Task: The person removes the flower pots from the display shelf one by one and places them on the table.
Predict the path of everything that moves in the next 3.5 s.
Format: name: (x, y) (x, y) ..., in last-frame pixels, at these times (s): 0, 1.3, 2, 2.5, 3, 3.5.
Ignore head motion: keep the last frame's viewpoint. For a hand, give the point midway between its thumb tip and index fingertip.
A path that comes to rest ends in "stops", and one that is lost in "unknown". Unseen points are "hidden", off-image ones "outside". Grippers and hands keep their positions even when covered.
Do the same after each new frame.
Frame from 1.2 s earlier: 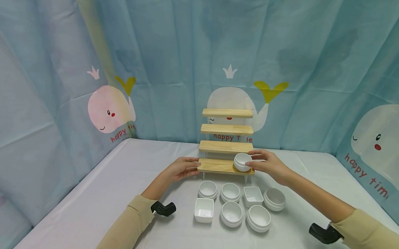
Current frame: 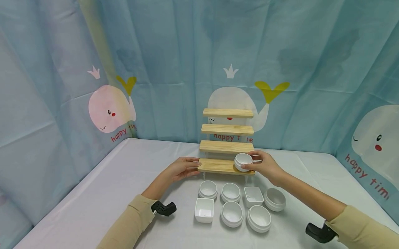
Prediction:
round white ceramic flower pot: (243, 163) (250, 166) (256, 174) (261, 181) (268, 188) (276, 197)
right hand: (242, 162) (248, 166) (254, 173) (260, 179) (267, 187) (274, 195)

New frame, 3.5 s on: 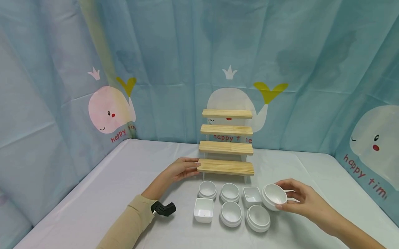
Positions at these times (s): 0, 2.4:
round white ceramic flower pot: (274, 197) (284, 223)
right hand: (273, 195) (287, 222)

